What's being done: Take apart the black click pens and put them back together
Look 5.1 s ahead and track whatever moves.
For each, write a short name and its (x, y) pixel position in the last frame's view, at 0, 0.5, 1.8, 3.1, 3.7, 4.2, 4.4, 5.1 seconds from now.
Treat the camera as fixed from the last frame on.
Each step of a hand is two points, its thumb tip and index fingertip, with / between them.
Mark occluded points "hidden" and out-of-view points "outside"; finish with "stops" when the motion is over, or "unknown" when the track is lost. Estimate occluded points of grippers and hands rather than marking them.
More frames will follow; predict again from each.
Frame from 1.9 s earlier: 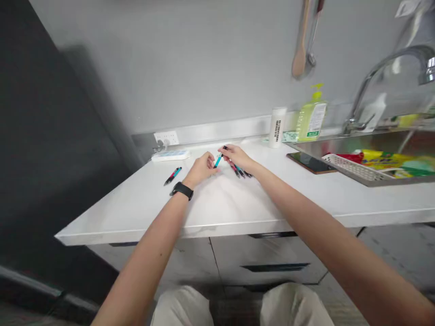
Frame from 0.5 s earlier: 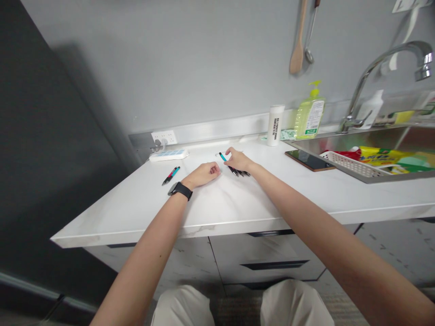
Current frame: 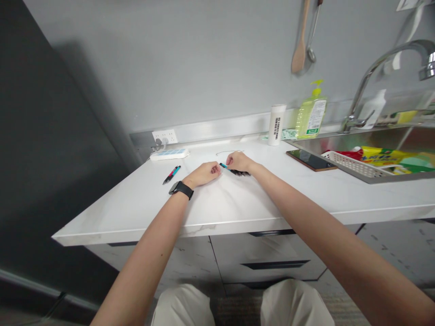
black click pen with teal barrel: (174, 173) (174, 173) (174, 173) (174, 173) (182, 171) (189, 170) (190, 167) (219, 157)
left hand: (220, 174)/(220, 174) (220, 174)/(220, 174) (226, 179)/(233, 174) (214, 172)/(215, 172) (183, 173)/(181, 169) (184, 174)/(181, 171) (184, 172)/(184, 170) (215, 162)/(218, 162)
right hand: (230, 168)/(227, 167) (229, 170)/(227, 167) (233, 166)/(232, 165) (223, 167)/(224, 173) (223, 168)/(224, 174) (222, 168)/(224, 174) (222, 168)/(224, 174) (217, 159)/(218, 159)

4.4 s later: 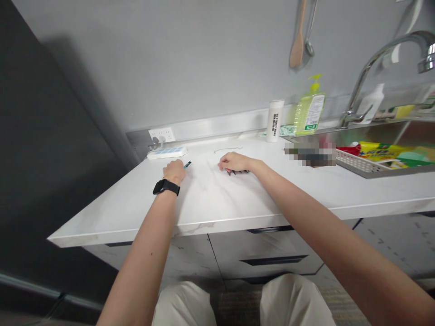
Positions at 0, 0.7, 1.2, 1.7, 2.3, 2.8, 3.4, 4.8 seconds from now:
black click pen with teal barrel: (187, 165) (216, 154) (218, 152) (218, 152) (218, 149) (221, 152) stops
left hand: (182, 171)/(182, 168) (213, 160)/(215, 160) (217, 166)/(216, 168) (216, 167)/(213, 170) (218, 164)/(213, 170) (222, 164)/(217, 172) stops
right hand: (220, 166)/(222, 171) (214, 157)/(216, 157) (216, 151)/(216, 152) (216, 152)/(216, 139) (219, 147)/(223, 135) (220, 147)/(225, 139) stops

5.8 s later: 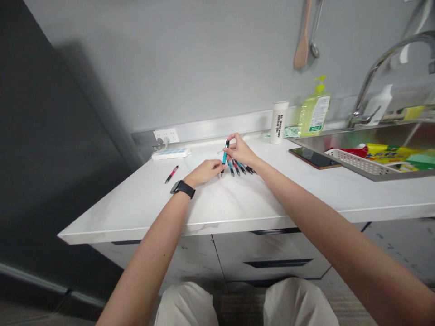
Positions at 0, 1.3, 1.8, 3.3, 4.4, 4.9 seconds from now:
left hand: (226, 166)/(219, 174) (222, 165)/(218, 172) (223, 165)/(219, 173) (224, 161)/(219, 161) (221, 163)/(223, 161) (227, 167)/(222, 167)
right hand: (223, 150)/(229, 142) (219, 147)/(227, 141) (220, 148)/(226, 141) (218, 146)/(224, 148) (216, 149)/(218, 149) (217, 142)/(220, 149)

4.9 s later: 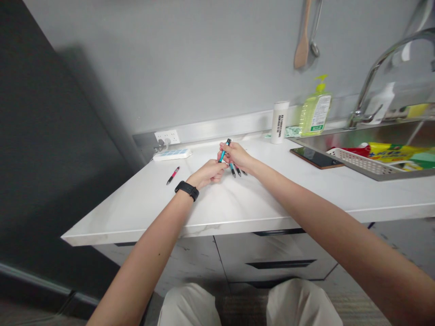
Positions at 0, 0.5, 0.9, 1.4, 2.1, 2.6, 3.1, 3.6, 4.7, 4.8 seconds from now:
black click pen with teal barrel: (224, 152) (229, 160) (225, 154) (221, 156) (223, 158) (223, 159) (223, 158) (225, 158) (228, 162) (228, 162)
left hand: (229, 167)/(223, 168) (236, 168)/(232, 169) (223, 165)/(224, 168) (214, 167)/(219, 163) (216, 169)/(219, 166) (214, 171)/(220, 168) (214, 169)/(217, 168) (214, 169)/(215, 170) (199, 172)/(205, 172) (197, 170)/(203, 171)
right hand: (218, 143)/(221, 150) (229, 134)/(235, 144) (226, 142)/(226, 149) (217, 156)/(219, 151) (221, 161)/(223, 151) (222, 161)/(223, 150) (223, 160)/(224, 149) (225, 161)/(226, 151) (229, 164)/(229, 155) (230, 165)/(228, 156)

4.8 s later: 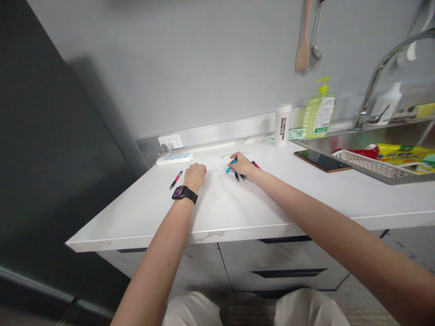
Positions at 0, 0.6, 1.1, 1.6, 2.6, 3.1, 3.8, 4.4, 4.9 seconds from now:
black click pen with teal barrel: (231, 166) (229, 166) (223, 168) (220, 174) (222, 177) stops
thin white pen refill: (213, 173) (214, 168) (211, 169) (212, 169) (229, 156) (227, 159) (227, 158) (228, 158) hidden
left hand: (200, 175)/(205, 175) (201, 166)/(207, 168) (200, 171)/(204, 171) (204, 171)/(207, 171) (212, 170)/(214, 164) (209, 172)/(209, 170) (216, 174)/(216, 174) (211, 177)/(211, 177) (216, 177)/(219, 177)
right hand: (233, 168)/(231, 160) (228, 166)/(227, 164) (225, 170)/(223, 170) (225, 177)/(218, 175) (233, 153)/(232, 154) (230, 157)/(228, 158) (229, 156)/(229, 157) (227, 159)/(226, 161) (232, 165)/(238, 167)

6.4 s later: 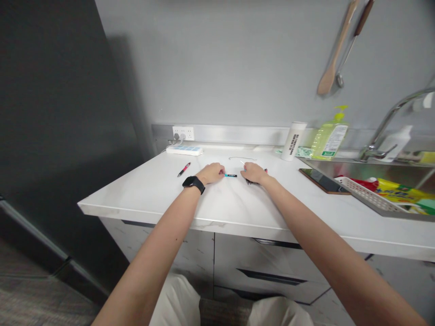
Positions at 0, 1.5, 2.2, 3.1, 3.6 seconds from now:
left hand: (221, 175)/(224, 175) (222, 178)/(222, 175) (225, 176)/(222, 174) (216, 173)/(214, 171) (218, 172)/(216, 172)
right hand: (243, 171)/(244, 170) (239, 160)/(235, 169) (234, 174)/(233, 169) (236, 176)/(222, 176) (234, 174)/(225, 173)

